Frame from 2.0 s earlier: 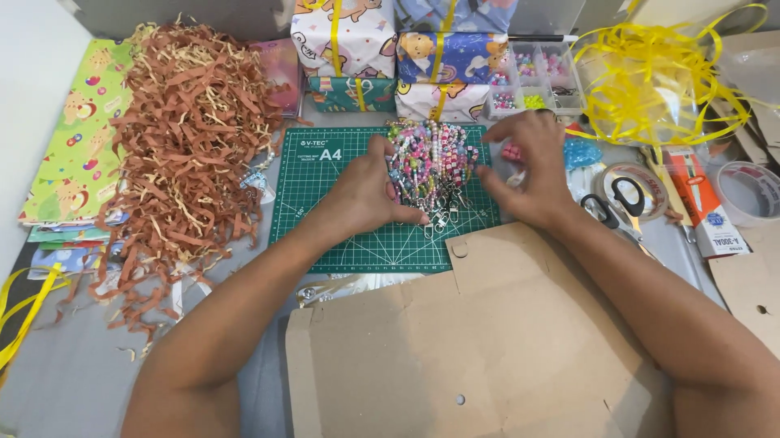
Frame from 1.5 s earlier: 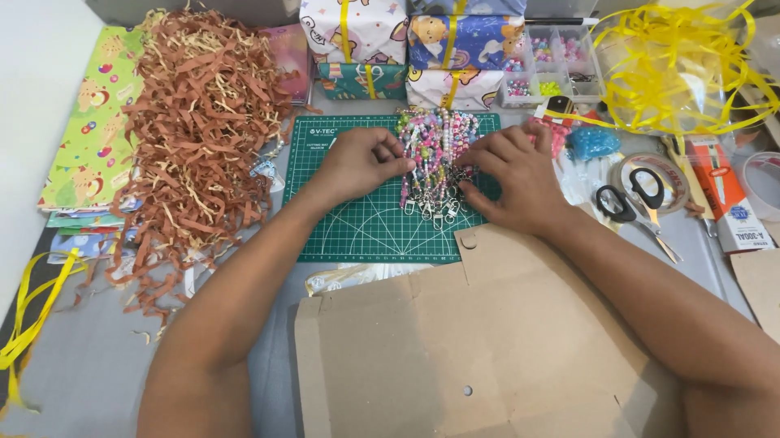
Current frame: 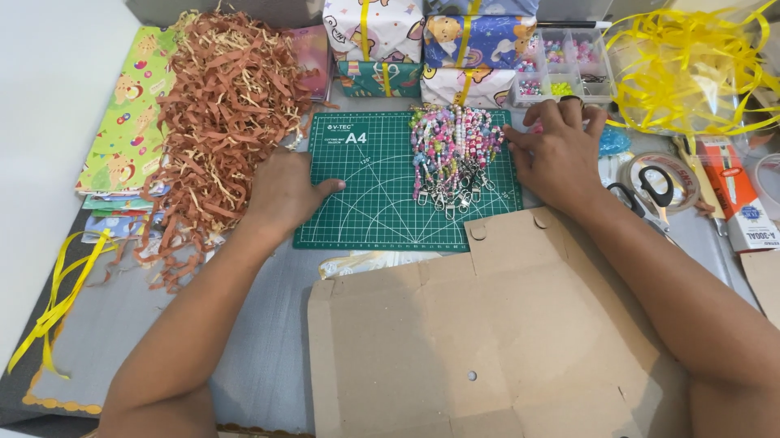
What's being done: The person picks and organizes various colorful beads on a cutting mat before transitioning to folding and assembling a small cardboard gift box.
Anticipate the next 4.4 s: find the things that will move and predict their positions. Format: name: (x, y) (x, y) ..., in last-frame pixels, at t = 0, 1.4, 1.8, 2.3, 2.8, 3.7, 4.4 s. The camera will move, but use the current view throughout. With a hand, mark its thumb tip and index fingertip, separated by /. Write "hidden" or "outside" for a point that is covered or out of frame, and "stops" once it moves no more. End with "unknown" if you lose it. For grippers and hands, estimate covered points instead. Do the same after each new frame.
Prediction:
pile of brown shredded paper: (229, 122) (229, 122) (229, 122) (218, 114) (206, 113) (211, 113) (224, 120)
left hand: (338, 185)/(307, 170) (341, 184)/(307, 159) (319, 162)/(311, 153) (322, 107)/(316, 87) (294, 92)/(291, 93) (321, 147)/(293, 139) (199, 67)/(207, 80)

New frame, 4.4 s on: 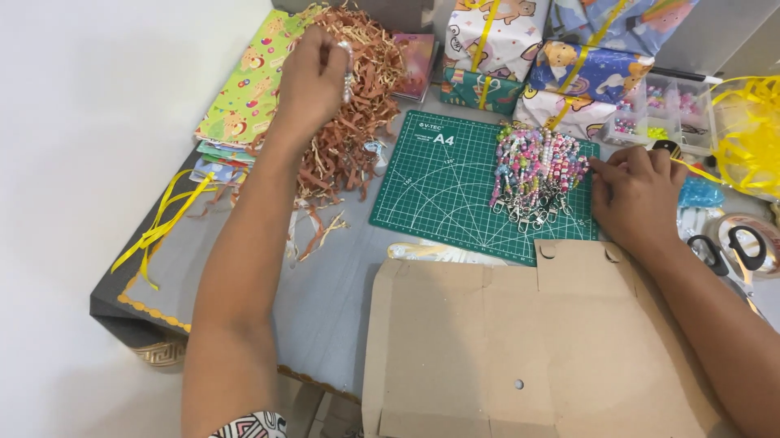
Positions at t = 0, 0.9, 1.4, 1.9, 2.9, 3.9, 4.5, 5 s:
pale blue bead bracelet: (346, 73) (328, 124) (319, 151) (368, 167) (319, 154) (403, 203) (396, 182) (396, 182)
short pale blue beaded keychain: hidden hidden hidden (406, 168) (430, 202) stops
pile of brown shredded paper: (347, 103) (347, 103) (331, 83) (336, 100) stops
left hand: (338, 48)/(342, 60) (348, 167)/(353, 162) (337, 152)/(325, 124) (393, 165)/(379, 170) (328, 119)/(305, 86) (413, 166)/(404, 139) (381, 173)/(389, 158) (376, 211)/(367, 210)
right hand: (598, 176)/(593, 160) (385, 165)/(373, 154) (385, 132)/(391, 132) (399, 159)/(395, 154) (507, 127)/(494, 116) (459, 208)/(452, 147) (494, 172)/(490, 133) (451, 224)/(450, 215)

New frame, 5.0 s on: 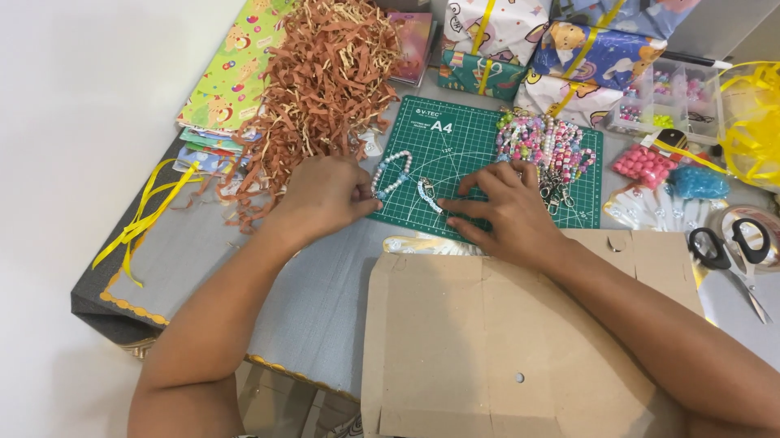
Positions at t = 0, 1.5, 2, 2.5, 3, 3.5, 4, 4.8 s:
pale blue bead bracelet: (391, 175) (396, 169) (445, 204) (528, 109) (492, 138) stops
short pale blue beaded keychain: (428, 195) (488, 168) (541, 196) (555, 131) (554, 140) (515, 141) (518, 155) hidden
left hand: (371, 205)/(361, 204) (376, 169)/(371, 166) (474, 125)/(466, 128) (518, 97)/(525, 97) (470, 154)/(474, 156) (469, 165)/(481, 150) (466, 166)/(470, 159) (487, 150)/(500, 128)
right hand: (450, 219)/(448, 209) (493, 170)/(494, 154) (552, 179)/(545, 179) (575, 119)/(570, 117) (568, 129)/(562, 131) (524, 134)/(524, 127) (532, 155)/(531, 149) (600, 153)/(594, 146)

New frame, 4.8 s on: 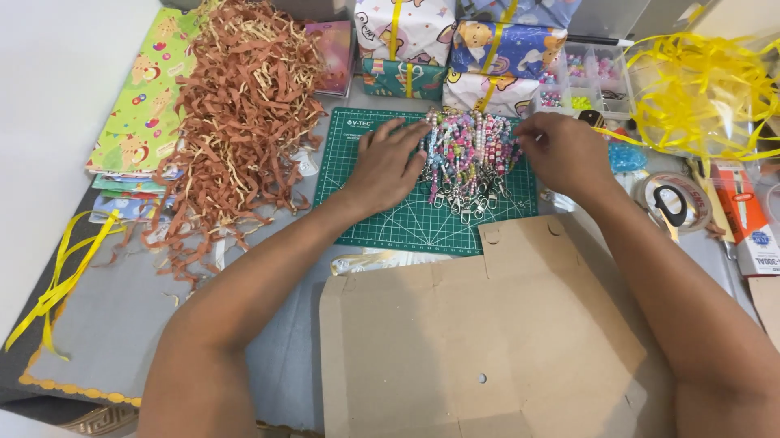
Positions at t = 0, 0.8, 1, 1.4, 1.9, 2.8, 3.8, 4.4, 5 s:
left hand: (420, 153)/(430, 129) (415, 160)/(427, 128) (416, 160)/(427, 129) (421, 161)/(426, 129) (455, 210)/(443, 124) (446, 194)/(454, 172) (451, 224)/(468, 210) (453, 220)/(465, 203) (461, 228)/(474, 210)
right hand: (527, 142)/(521, 134) (537, 146)/(534, 140) (532, 147)/(532, 142) (521, 145)/(523, 143) (475, 199)/(483, 154) (491, 166)/(471, 174) (537, 162)/(509, 183) (523, 174)/(492, 195) (504, 185)/(501, 178)

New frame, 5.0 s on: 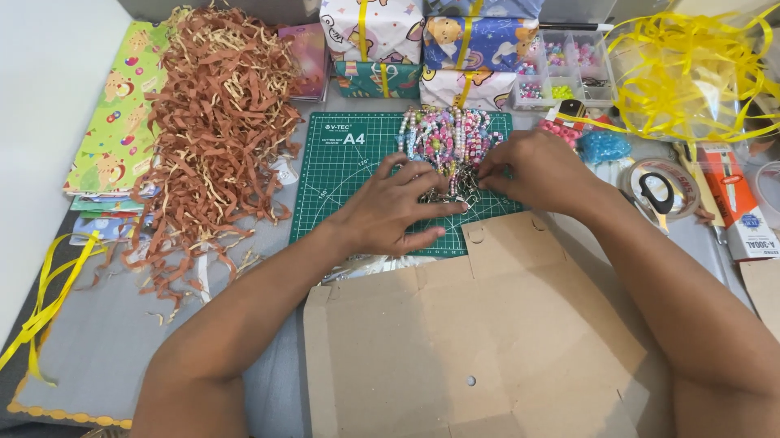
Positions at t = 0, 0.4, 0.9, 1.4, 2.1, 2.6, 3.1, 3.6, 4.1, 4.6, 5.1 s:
bunch of colorful beaded keychains: (450, 147) (440, 152) (434, 166) (444, 163) stops
flat brown cardboard box blank: (483, 346) (483, 346) (483, 346) (487, 347) (474, 340) (474, 340) (474, 340) (474, 340) (474, 346) (425, 319) (433, 304)
left hand: (443, 231)/(457, 211) (394, 155)/(399, 134) (410, 172)/(418, 149) (366, 272)/(353, 234) (351, 89)/(336, 51) (349, 104)/(346, 79) (315, 116)/(313, 70) (267, 170)/(239, 108) (358, 306)/(333, 255) (306, 235)/(305, 220) (451, 259)/(460, 219)
right hand: (487, 184)/(484, 176) (478, 186)/(475, 178) (484, 143)/(482, 138) (529, 253)/(536, 218) (485, 111)/(518, 59) (473, 86)/(494, 45) (483, 113)/(520, 32) (506, 225)/(499, 195) (511, 263)/(511, 227) (490, 237)/(491, 215) (486, 231)/(485, 227)

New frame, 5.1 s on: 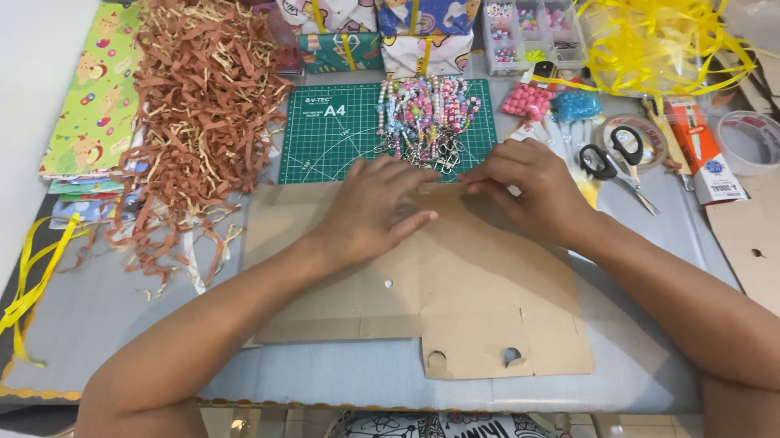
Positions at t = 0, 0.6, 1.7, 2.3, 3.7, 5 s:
flat brown cardboard box blank: (418, 268) (419, 294) (412, 303) stops
bunch of pink and blue bead packets: (551, 103) (536, 100) (589, 42) (315, 115) (310, 100) (334, 93)
pile of brown shredded paper: (199, 103) (199, 103) (199, 103) (199, 103) (206, 90) (193, 94)
left hand: (431, 215)/(438, 176) (431, 212)/(440, 193) (387, 196)/(391, 173) (286, 123)/(279, 111) (236, 81)/(240, 65) (332, 114)/(340, 88)
right hand: (463, 184)/(462, 182) (509, 123)/(523, 78) (611, 35)/(586, 23) (345, 120)/(323, 91) (338, 122)/(315, 94) (379, 114)/(368, 87)

